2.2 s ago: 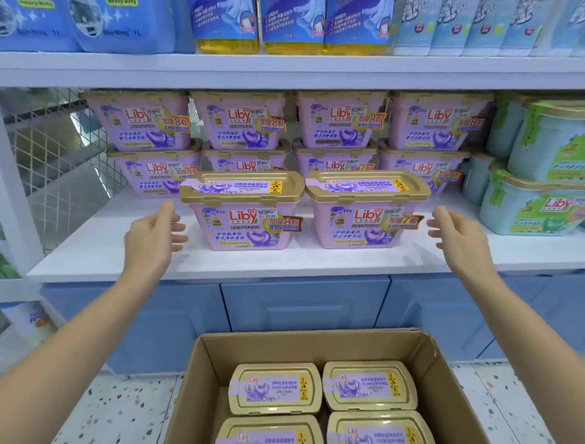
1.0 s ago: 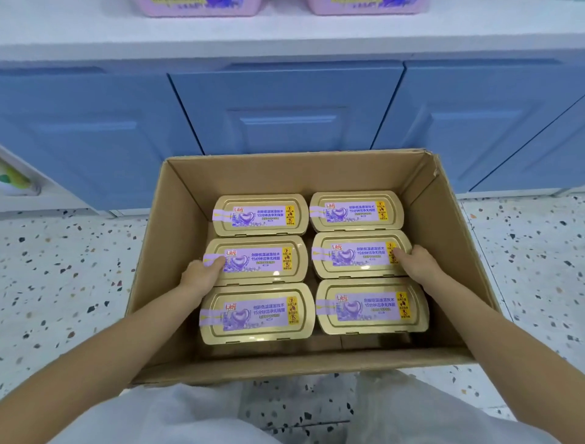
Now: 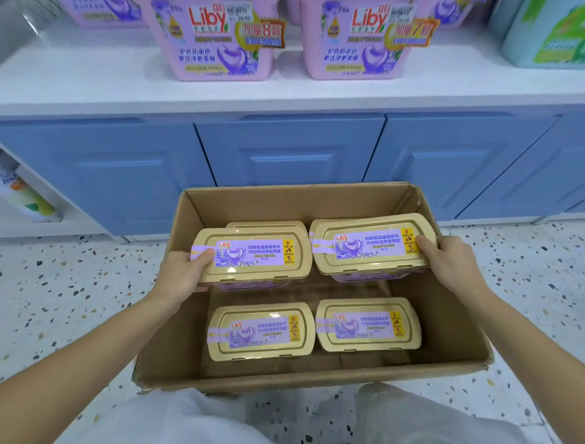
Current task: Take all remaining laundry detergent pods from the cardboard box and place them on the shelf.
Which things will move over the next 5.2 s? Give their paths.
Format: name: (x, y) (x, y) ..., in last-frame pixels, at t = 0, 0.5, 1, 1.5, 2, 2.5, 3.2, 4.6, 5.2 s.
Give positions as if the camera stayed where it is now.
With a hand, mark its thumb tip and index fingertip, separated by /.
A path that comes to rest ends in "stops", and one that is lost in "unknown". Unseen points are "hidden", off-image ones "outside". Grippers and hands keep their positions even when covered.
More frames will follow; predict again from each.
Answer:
pink Liby detergent pod tub with gold lid: (218, 38) (218, 38) (218, 38) (218, 38) (218, 38) (213, 45) (278, 37) (321, 12) (321, 12)
pink Liby detergent pod tub with gold lid: (362, 37) (362, 37) (362, 37) (362, 37) (362, 37) (362, 48) (416, 30) (461, 5) (461, 5)
pink Liby detergent pod tub with gold lid: (252, 257) (226, 164) outside outside outside outside outside outside outside
pink Liby detergent pod tub with gold lid: (373, 247) (400, 122) outside outside outside outside outside outside outside
left hand: (212, 248)/(214, 259) (151, 132)/(160, 163) outside outside outside (208, 65)/(190, 59) (274, 41)/(259, 37) (275, 60)/(243, 48) (233, 234)/(217, 208)
right hand: (418, 234)/(431, 261) (476, 70)/(472, 121) outside outside outside (374, 67)/(400, 55) (422, 47)/(445, 46) (452, 76)/(476, 52) (398, 219)/(408, 195)

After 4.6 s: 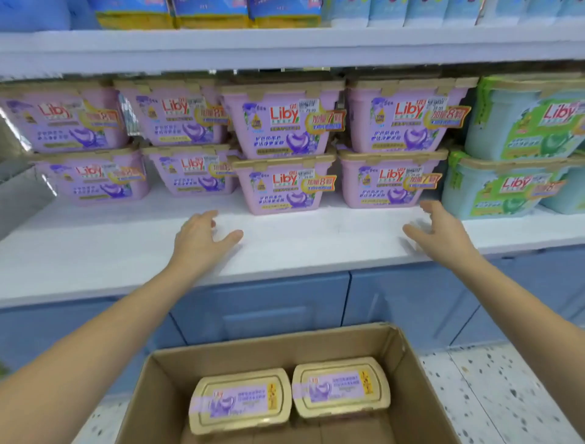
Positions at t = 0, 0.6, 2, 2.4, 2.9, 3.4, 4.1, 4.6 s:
pink Liby detergent pod tub with gold lid: (240, 400) (240, 400) (237, 401) (226, 388) (174, 316) (161, 206) (186, 212) (186, 228)
pink Liby detergent pod tub with gold lid: (340, 387) (340, 387) (341, 384) (350, 373) (353, 282) (325, 193) (324, 203) (322, 205)
left hand: (242, 230)/(216, 213) (194, 419)/(181, 377) (200, 407)/(199, 415) (180, 394)/(183, 400) (92, 313)/(105, 332) (84, 192)/(93, 216) (126, 187)/(131, 208) (102, 274)/(118, 291)
right hand: (404, 228)/(420, 206) (383, 376)/(389, 343) (372, 379)/(383, 393) (392, 375)/(400, 404) (410, 260)/(423, 289) (382, 158)/(389, 191) (360, 161)/(371, 189) (400, 273)/(397, 283)

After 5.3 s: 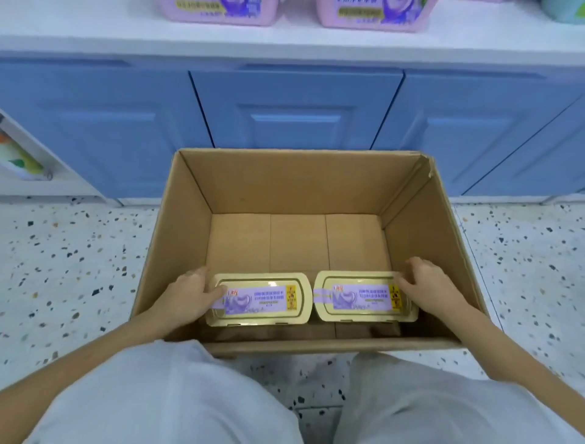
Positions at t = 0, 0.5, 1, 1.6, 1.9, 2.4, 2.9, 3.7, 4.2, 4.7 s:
pink Liby detergent pod tub with gold lid: (219, 11) (219, 11) (219, 11) (219, 11) (219, 11) (219, 11) (219, 11) (219, 11) outside outside
pink Liby detergent pod tub with gold lid: (375, 14) (375, 14) (375, 14) (375, 14) (375, 14) (375, 14) (375, 14) (375, 14) outside (383, 1)
pink Liby detergent pod tub with gold lid: (259, 298) (255, 300) (253, 295) (255, 228) (228, 147) outside outside outside outside outside
pink Liby detergent pod tub with gold lid: (366, 297) (363, 296) (361, 288) (398, 220) (414, 150) outside outside outside outside outside
left hand: (226, 286)/(210, 282) (225, 286)/(218, 304) (220, 279)/(219, 291) (203, 208)/(202, 243) (160, 112)/(157, 156) outside outside outside outside outside
right hand: (396, 276)/(409, 281) (388, 290)/(393, 296) (397, 272)/(401, 290) (456, 203)/(465, 241) (489, 117)/(511, 165) outside outside outside (396, 22)/(415, 2) (374, 20)/(391, 1)

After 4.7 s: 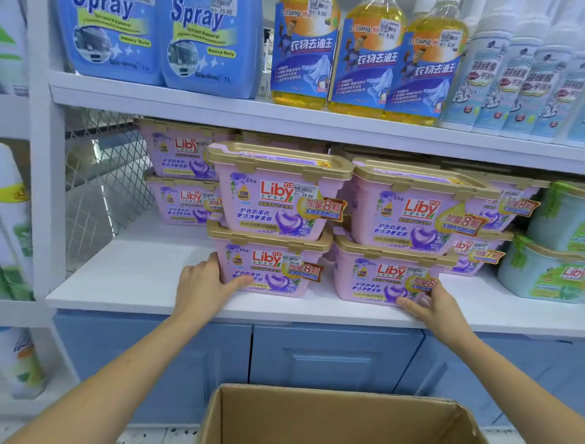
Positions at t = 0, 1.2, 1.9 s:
pink Liby detergent pod tub with gold lid: (268, 259) (152, 227) (163, 218)
pink Liby detergent pod tub with gold lid: (391, 273) (260, 233) (265, 226)
pink Liby detergent pod tub with gold lid: (279, 190) (155, 163) (165, 157)
pink Liby detergent pod tub with gold lid: (419, 207) (287, 175) (287, 171)
left hand: (251, 271)/(224, 264) (142, 243)/(125, 231) (153, 234)/(134, 222)
right hand: (396, 300)/(406, 290) (280, 253)/(301, 249) (280, 249)/(299, 241)

